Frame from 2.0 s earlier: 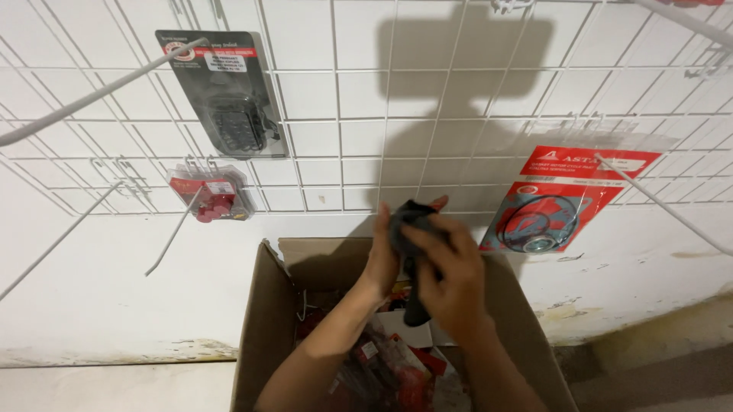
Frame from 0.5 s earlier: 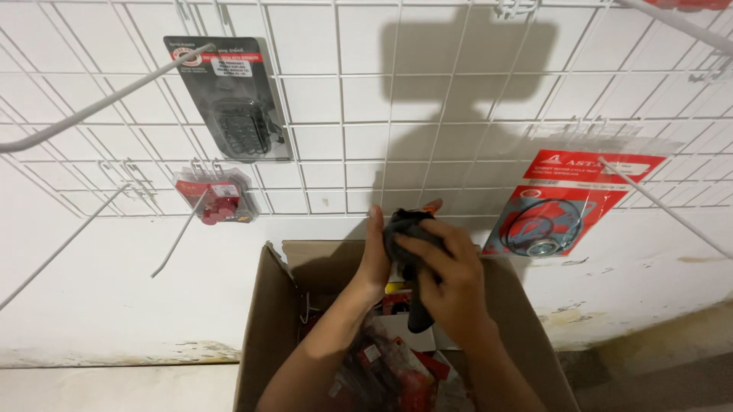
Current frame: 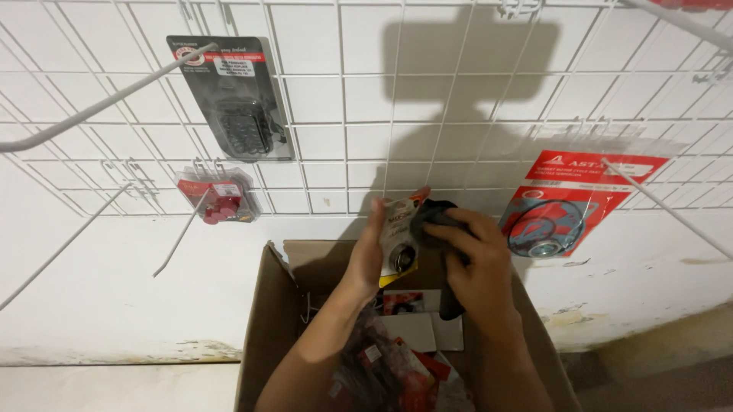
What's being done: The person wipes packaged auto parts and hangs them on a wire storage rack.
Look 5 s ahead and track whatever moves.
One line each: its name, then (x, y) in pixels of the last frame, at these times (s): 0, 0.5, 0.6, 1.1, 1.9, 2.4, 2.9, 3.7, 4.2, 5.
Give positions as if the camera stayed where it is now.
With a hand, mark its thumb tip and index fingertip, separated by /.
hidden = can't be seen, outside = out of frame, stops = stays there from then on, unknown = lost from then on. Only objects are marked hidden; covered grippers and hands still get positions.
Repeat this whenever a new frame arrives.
small white carded bearing package: (400, 239) (405, 241) (406, 239) (372, 222) (401, 243) (410, 242) (408, 244) stops
dark grey wiping cloth: (441, 243) (424, 250) (417, 251) (415, 277) (438, 266) (427, 267) (445, 255) (435, 255) (430, 257) (442, 249)
left hand: (374, 197)/(428, 193) (379, 202)/(432, 196) (388, 201)/(440, 199) (334, 190)/(379, 173) (367, 196)/(421, 184) (390, 205)/(436, 195) (387, 204)/(434, 192) (398, 208)/(444, 202) (392, 211)/(436, 203) (394, 208)/(433, 195)
right hand: (450, 254)/(428, 227) (437, 263)/(415, 243) (429, 270)/(405, 251) (402, 294)/(392, 267) (434, 268)/(429, 234) (423, 279)/(412, 250) (440, 253)/(436, 226) (434, 256)/(431, 227) (436, 253)/(432, 222) (438, 254)/(430, 232)

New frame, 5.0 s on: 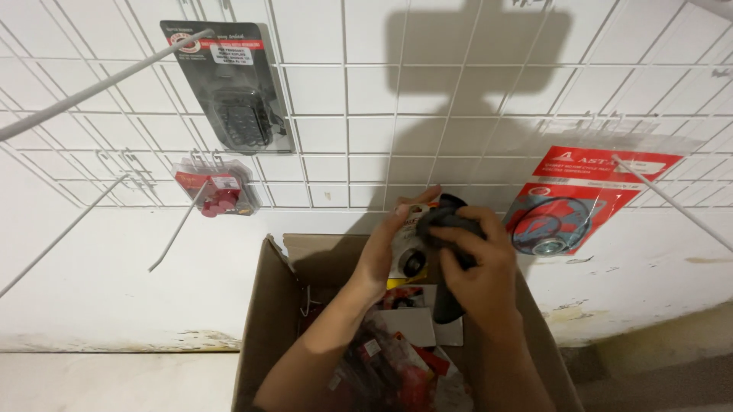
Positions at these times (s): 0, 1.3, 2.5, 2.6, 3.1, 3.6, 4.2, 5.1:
dark grey wiping cloth: (447, 246) (445, 249) (432, 259) (427, 264) (449, 255) (430, 263) (434, 253) (431, 265)
left hand: (399, 204)/(439, 190) (390, 200)/(427, 190) (394, 201)/(433, 190) (402, 207)/(438, 195) (393, 200)/(437, 189) (401, 209)/(440, 205) (386, 207)/(436, 213) (403, 200)/(436, 191)
right hand: (443, 251)/(435, 229) (439, 255)/(429, 233) (428, 259)/(420, 241) (421, 265)/(413, 247) (441, 252)/(437, 230) (426, 258)/(423, 235) (438, 251)/(434, 227) (428, 256)/(422, 233)

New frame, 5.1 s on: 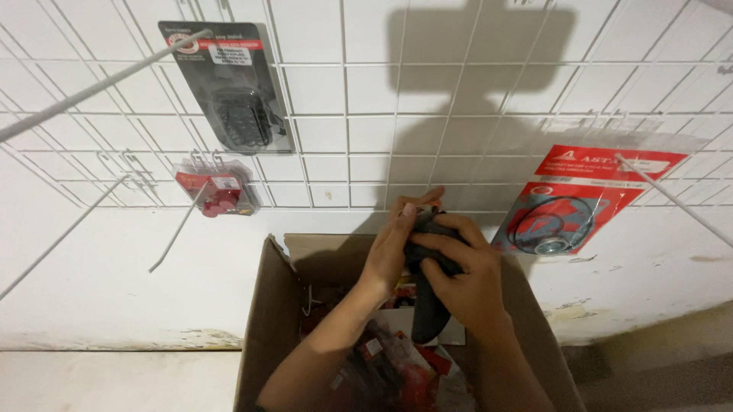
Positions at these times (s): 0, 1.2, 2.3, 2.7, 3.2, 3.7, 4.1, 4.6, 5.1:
small white carded bearing package: (415, 240) (394, 228) (395, 233) (395, 230) (398, 232) (400, 233) (407, 243) (418, 239) (427, 247)
dark grey wiping cloth: (432, 265) (428, 284) (432, 270) (436, 265) (438, 267) (440, 273) (442, 255) (431, 264) (445, 250)
left hand: (403, 200)/(437, 191) (366, 217)/(393, 178) (361, 195)/(407, 177) (362, 198)/(406, 178) (367, 197)/(410, 179) (372, 199)/(414, 183) (392, 208)/(434, 196) (405, 211)/(444, 192) (416, 220)/(443, 201)
right hand: (428, 256)/(422, 233) (417, 288)/(410, 261) (428, 275)/(422, 258) (426, 267)/(421, 250) (426, 268)/(421, 250) (432, 272)/(425, 256) (434, 255)/(430, 236) (426, 262)/(424, 238) (447, 242)/(452, 215)

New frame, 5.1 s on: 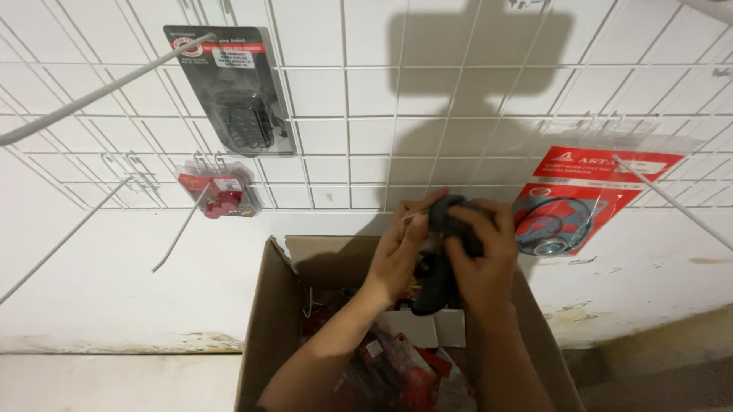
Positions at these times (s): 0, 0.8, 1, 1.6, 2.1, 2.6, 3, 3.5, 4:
small white carded bearing package: (426, 246) (399, 218) (394, 218) (412, 245) (411, 238) (412, 237) (411, 231) (415, 253) (410, 247)
dark grey wiping cloth: (444, 250) (422, 268) (412, 268) (429, 248) (433, 253) (445, 240) (430, 262) (442, 252) (426, 259)
left hand: (415, 219)/(442, 200) (415, 228)/(403, 175) (348, 202)/(399, 163) (401, 209)/(443, 207) (397, 198)/(449, 197) (392, 195)/(444, 209) (382, 199)/(434, 194) (409, 209)/(448, 216) (408, 211)/(444, 218)
right hand: (447, 241)/(451, 214) (411, 265)/(425, 218) (403, 270)/(405, 244) (426, 239)/(437, 215) (431, 235)/(440, 212) (435, 237)/(439, 213) (416, 264)/(416, 241) (431, 245)/(438, 227) (423, 252)/(428, 232)

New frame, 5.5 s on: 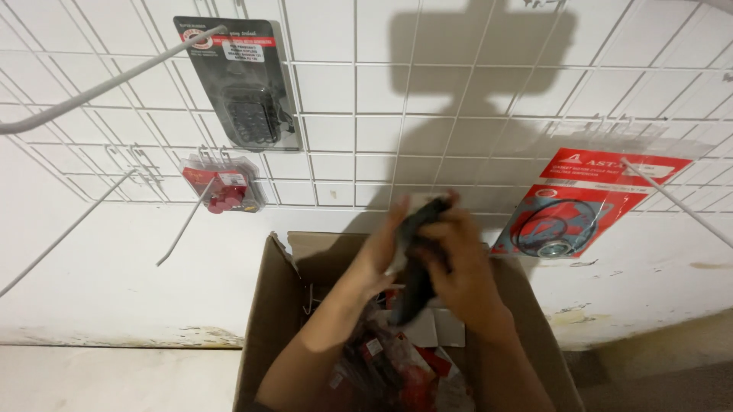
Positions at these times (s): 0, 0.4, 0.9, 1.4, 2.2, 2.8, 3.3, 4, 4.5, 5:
small white carded bearing package: (410, 235) (412, 229) (410, 246) (422, 236) (407, 222) (418, 233) (415, 245) (421, 245) (424, 244) (415, 244)
dark grey wiping cloth: (419, 254) (416, 265) (425, 252) (434, 253) (418, 281) (442, 251) (432, 256) (445, 248) (447, 244) (436, 250)
left hand: (392, 198)/(435, 207) (384, 197)/(432, 207) (410, 205)/(452, 201) (407, 198)/(451, 198) (372, 190)/(429, 177) (389, 196)/(443, 186) (400, 202)/(451, 195) (408, 208)/(435, 219) (410, 206)/(447, 216) (405, 205)/(441, 211)
right hand: (417, 257)/(420, 236) (418, 267)/(415, 246) (429, 248)/(432, 227) (435, 246)/(440, 225) (415, 277)/(415, 258) (435, 242)/(437, 219) (430, 242)/(438, 217) (443, 228)/(452, 205) (447, 231)/(458, 209) (436, 235)/(444, 211)

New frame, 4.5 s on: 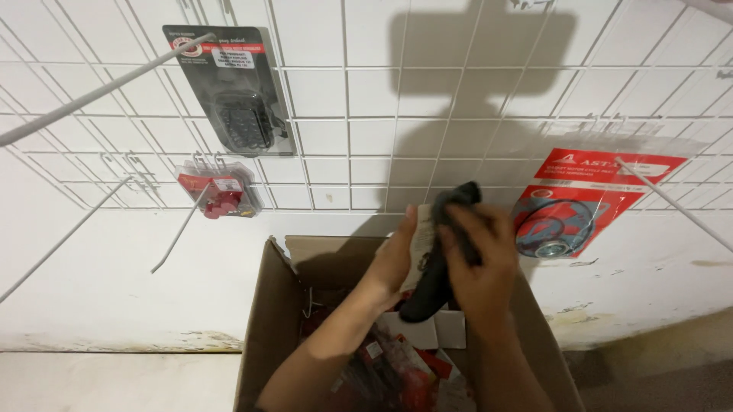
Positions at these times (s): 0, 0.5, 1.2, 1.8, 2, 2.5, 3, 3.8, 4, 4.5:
small white carded bearing package: (421, 246) (413, 246) (411, 239) (411, 233) (402, 227) (384, 219) (395, 220) (409, 233) (418, 238) (416, 241)
dark grey wiping cloth: (444, 246) (433, 252) (434, 253) (420, 267) (431, 256) (419, 269) (412, 275) (435, 249) (426, 240) (448, 236)
left hand: (407, 209)/(444, 218) (402, 208)/(439, 213) (391, 204)/(436, 213) (384, 199)/(437, 190) (371, 194)/(427, 176) (345, 194)/(397, 167) (356, 195)/(408, 174) (385, 199)/(441, 197) (395, 202)/(451, 206) (397, 207)/(437, 215)
right hand: (443, 233)/(454, 211) (433, 237)/(441, 213) (430, 239)/(436, 216) (413, 268)/(416, 244) (421, 254)/(424, 233) (419, 274)/(411, 252) (417, 287)/(408, 268) (429, 249)/(429, 227) (424, 256)/(421, 230) (441, 234)/(445, 209)

